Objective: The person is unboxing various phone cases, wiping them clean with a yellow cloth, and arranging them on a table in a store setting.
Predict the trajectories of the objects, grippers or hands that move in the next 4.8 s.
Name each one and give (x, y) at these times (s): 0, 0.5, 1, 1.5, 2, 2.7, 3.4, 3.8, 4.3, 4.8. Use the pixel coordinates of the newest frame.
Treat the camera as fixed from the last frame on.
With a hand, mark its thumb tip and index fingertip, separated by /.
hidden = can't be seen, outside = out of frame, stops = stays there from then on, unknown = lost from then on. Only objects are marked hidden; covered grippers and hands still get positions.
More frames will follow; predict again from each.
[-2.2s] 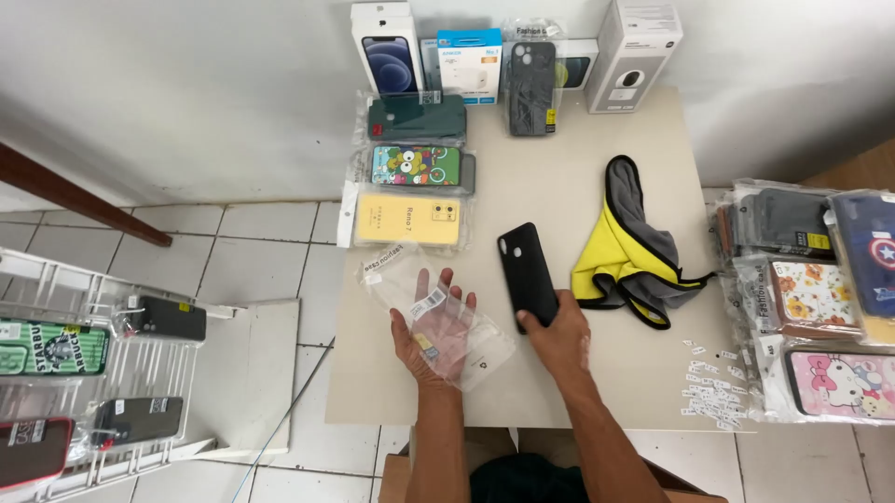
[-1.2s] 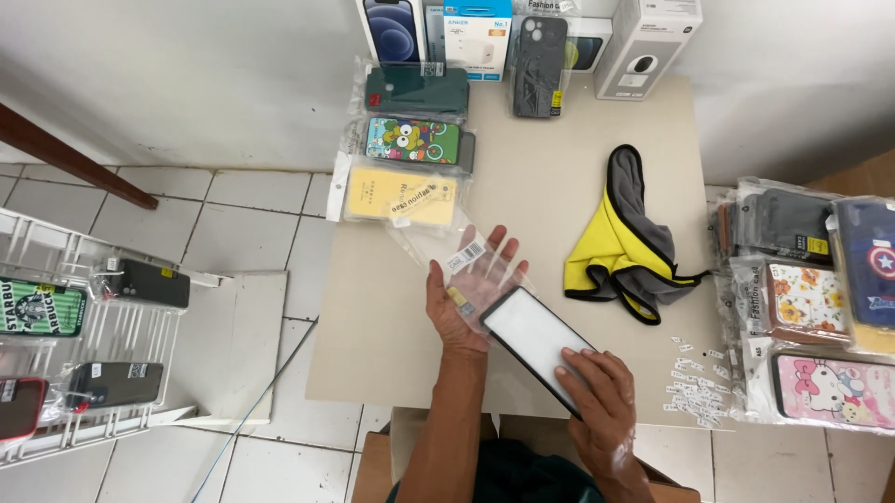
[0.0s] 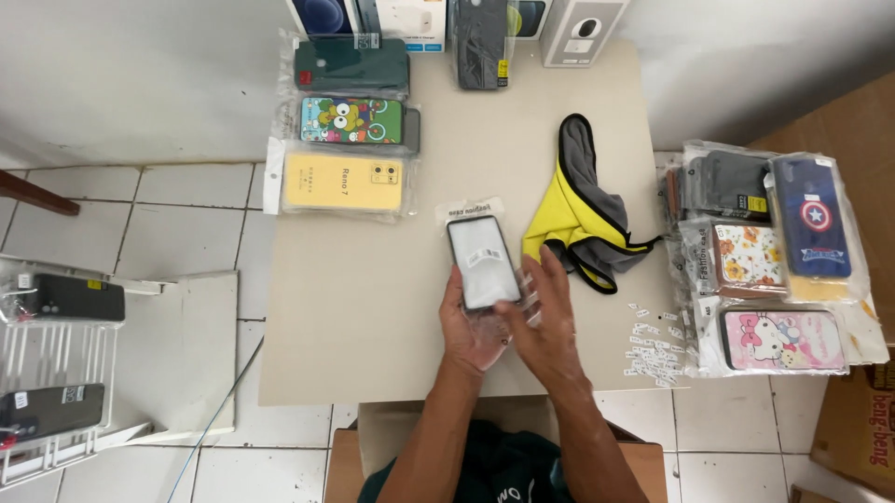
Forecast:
black phone case: (484, 263) (490, 273) (472, 345) (489, 348) (495, 322) (471, 278) (475, 276) (475, 274) (474, 272) (471, 267)
clear plastic sleeve: (482, 268) (490, 276) (475, 327) (489, 335) (495, 312) (471, 273) (474, 269) (475, 267) (473, 264) (469, 260)
left hand: (456, 269)/(500, 258) (431, 282)/(495, 307) (481, 307)/(477, 285) (480, 302)/(477, 289) (497, 284)/(493, 274) (453, 334)/(461, 317) (465, 323)/(462, 315) (460, 312)/(461, 307) (457, 301)/(458, 295) (458, 297)/(458, 290)
right hand: (494, 303)/(527, 259) (521, 305)/(510, 284) (508, 309)/(494, 299) (525, 281)/(512, 290) (527, 266)/(523, 269) (501, 334)/(491, 314) (506, 320)/(499, 318) (513, 307)/(502, 308) (515, 293)/(509, 298) (511, 284)/(513, 289)

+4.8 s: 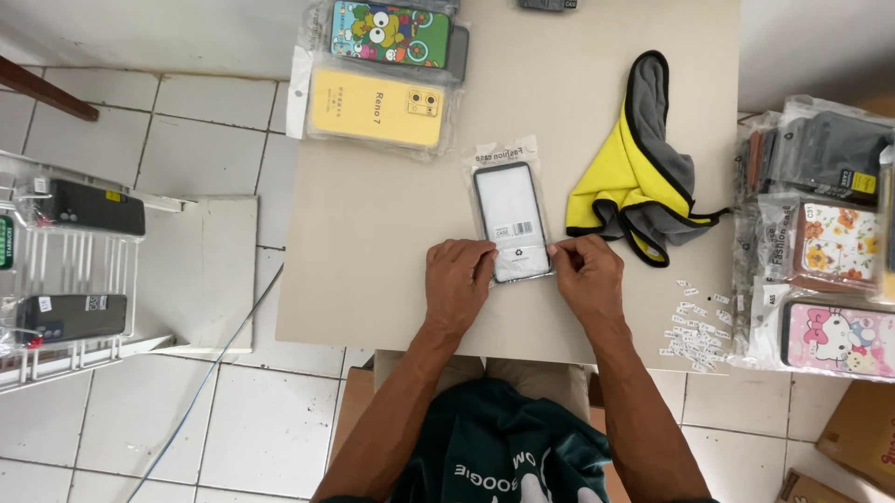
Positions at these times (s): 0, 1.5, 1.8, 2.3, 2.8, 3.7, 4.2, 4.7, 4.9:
left hand: (493, 254)/(494, 246) (491, 245)/(487, 242) (497, 254)/(504, 235) (565, 306)/(525, 247) (561, 302)/(527, 249) (559, 304)/(530, 247) (558, 304)/(530, 248) (556, 300)/(535, 244) (540, 267)/(531, 247)
right hand: (553, 246)/(556, 252) (495, 298)/(515, 240) (499, 293)/(516, 238) (537, 293)/(534, 232) (526, 290)/(532, 241) (535, 277)/(562, 231) (527, 283)/(548, 233) (528, 280)/(552, 228) (540, 276)/(553, 230)

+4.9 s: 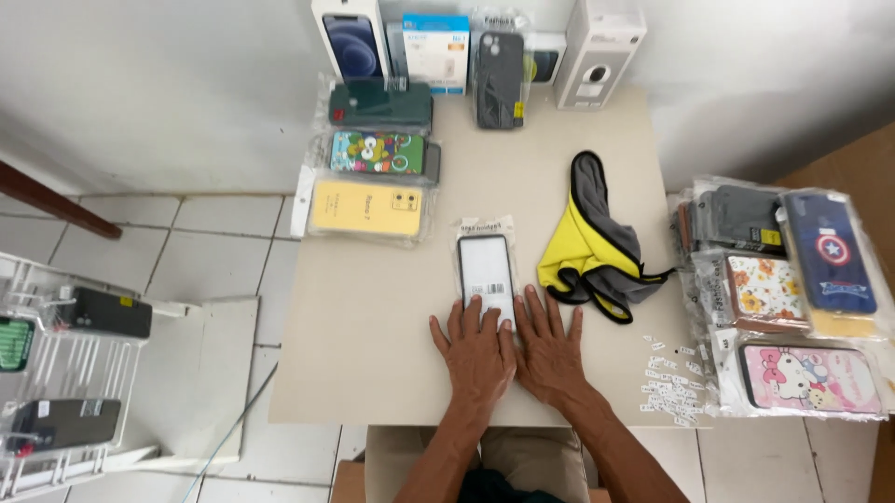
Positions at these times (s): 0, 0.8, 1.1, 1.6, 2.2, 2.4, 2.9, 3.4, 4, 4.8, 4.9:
black phone case: (487, 282) (488, 279) (488, 279) (488, 279) (488, 279) (488, 279) (488, 279) (488, 279) (488, 279) (490, 387) (486, 381)
clear plastic sleeve: (487, 275) (490, 272) (490, 272) (490, 272) (490, 272) (490, 272) (490, 272) (490, 272) (490, 272) (493, 379) (489, 374)
yellow and gray cloth: (592, 247) (592, 247) (585, 270) (578, 296) (567, 267) (572, 264) (597, 316) (594, 312) (578, 267) (619, 266) (619, 263)
left hand: (506, 328)/(498, 312) (514, 326)/(493, 312) (514, 323)/(492, 308) (514, 328)/(491, 305) (515, 321)/(494, 303) (517, 324)/(496, 304) (530, 332)/(498, 303) (541, 368)/(502, 315) (534, 362)/(502, 315) (466, 431)/(461, 404) (462, 410)/(460, 384)
right hand: (512, 340)/(518, 298) (554, 253)/(560, 272) (548, 210)/(547, 194) (496, 287)/(480, 274) (480, 237)/(471, 227) (508, 216)/(500, 202) (544, 257)/(535, 245) (502, 312)/(488, 284) (484, 268)/(477, 230) (539, 215)/(546, 200) (539, 215)/(546, 200)

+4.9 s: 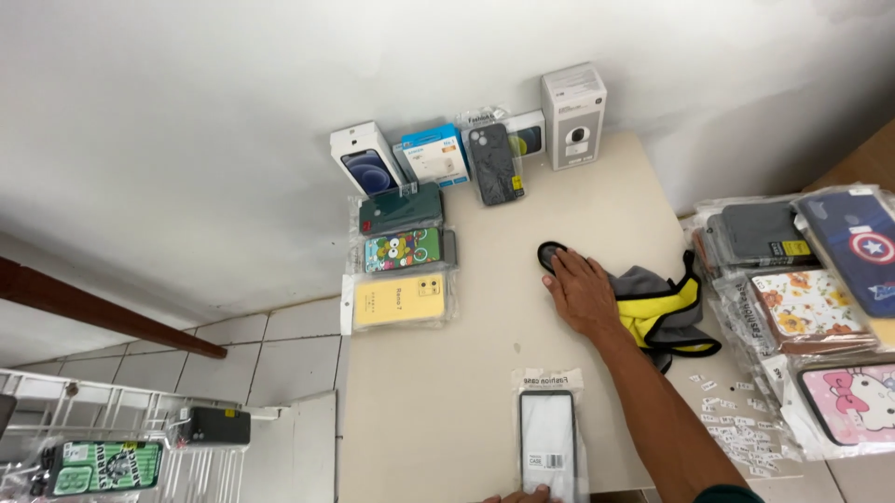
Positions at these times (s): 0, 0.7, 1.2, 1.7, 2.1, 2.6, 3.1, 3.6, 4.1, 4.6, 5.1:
black phone case: (548, 449) (516, 349) stops
clear plastic sleeve: (550, 440) (517, 343) stops
yellow and gray cloth: (640, 305) (645, 310) (640, 314) (615, 349) (598, 337) (585, 335) (586, 336) (602, 357) (610, 378) (607, 363) (595, 339)
left hand: (527, 484)/(522, 455) (503, 418)/(496, 410) (569, 435)/(527, 388) (567, 434)/(529, 390) (534, 413)/(529, 391) (513, 412)/(523, 389) (513, 409)/(523, 392) (512, 411)/(517, 397) (513, 406)/(516, 402) (518, 413)/(516, 391) (523, 405)/(519, 393)
right hand: (544, 275)/(552, 258) (551, 284)/(554, 260) (561, 283)/(554, 267) (517, 372)/(504, 340) (494, 326)/(498, 301) (487, 323)/(480, 308) (485, 334)/(483, 304) (489, 371)/(490, 335) (512, 408)/(501, 378) (495, 385)/(494, 350) (489, 337)/(492, 306)

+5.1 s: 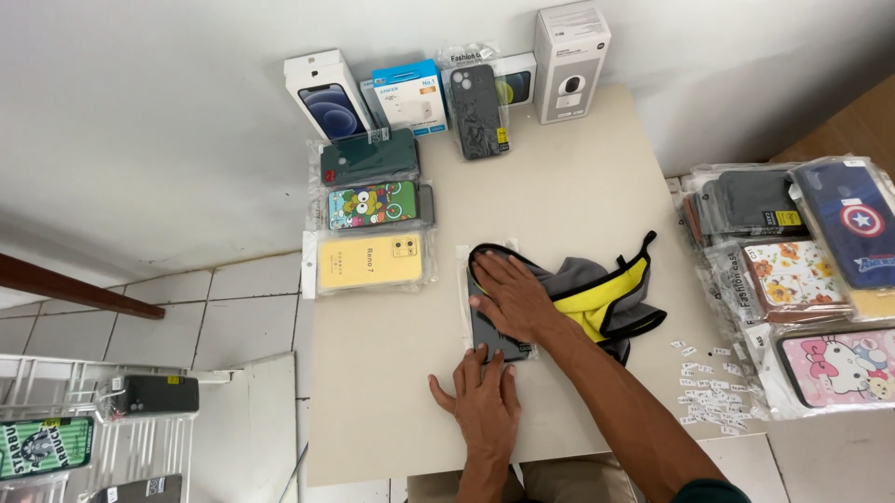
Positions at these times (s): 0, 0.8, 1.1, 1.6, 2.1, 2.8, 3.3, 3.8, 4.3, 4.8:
black phone case: (496, 314) (496, 314) (496, 314) (496, 314) (495, 319) (494, 356) (508, 343) stops
clear plastic sleeve: (496, 307) (496, 307) (496, 307) (496, 307) (494, 312) (495, 350) (508, 335) stops
yellow and gray cloth: (582, 300) (614, 356) (604, 338) (579, 295) (632, 294) (628, 288) (633, 292) (631, 305) (592, 317) (592, 303)
left hand: (506, 368)/(502, 356) (500, 380)/(502, 367) (500, 389)/(503, 360) (504, 384)/(500, 354) (515, 384)/(505, 363) (487, 422)/(478, 410) (511, 428)/(511, 412) (567, 428)/(529, 376) stops
right hand: (473, 299)/(473, 265) (506, 369)/(489, 338) (488, 370)/(476, 331) (467, 306)/(467, 267) (528, 263)/(539, 233) (528, 256)/(540, 226) (551, 257)/(543, 234) (552, 259)/(544, 242) (488, 337)/(480, 300) (501, 297)/(491, 281)

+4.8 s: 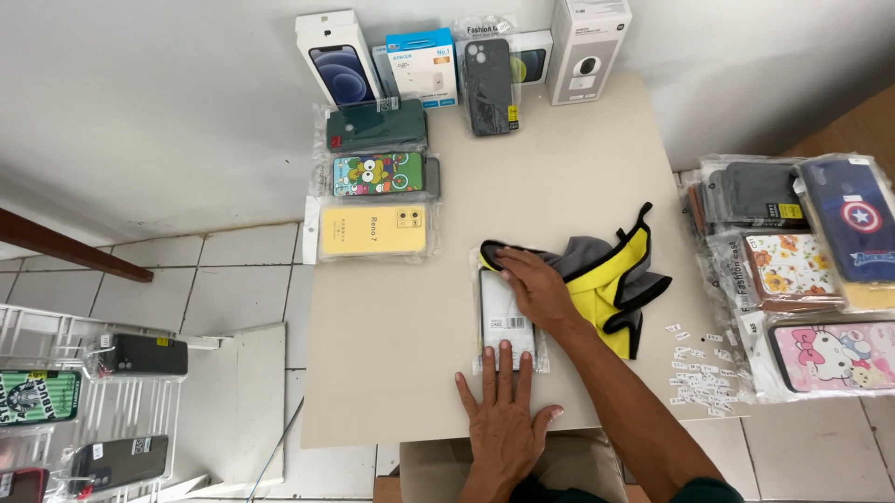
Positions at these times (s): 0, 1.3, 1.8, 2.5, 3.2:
black phone case: (508, 319) (506, 369) (437, 309) (393, 328) (389, 285)
clear plastic sleeve: (508, 312) (511, 364) (439, 301) (386, 324) (383, 285)
yellow and gray cloth: (593, 286) (604, 242) stops
left hand: (559, 404)/(526, 352) (490, 421)/(503, 415) (418, 365)/(410, 340) (434, 396)/(415, 377) (394, 369)/(382, 342)
right hand: (505, 274)/(495, 258) (519, 235)/(516, 215) (520, 271)/(526, 241) (423, 347)/(401, 317) (420, 315)/(392, 300)

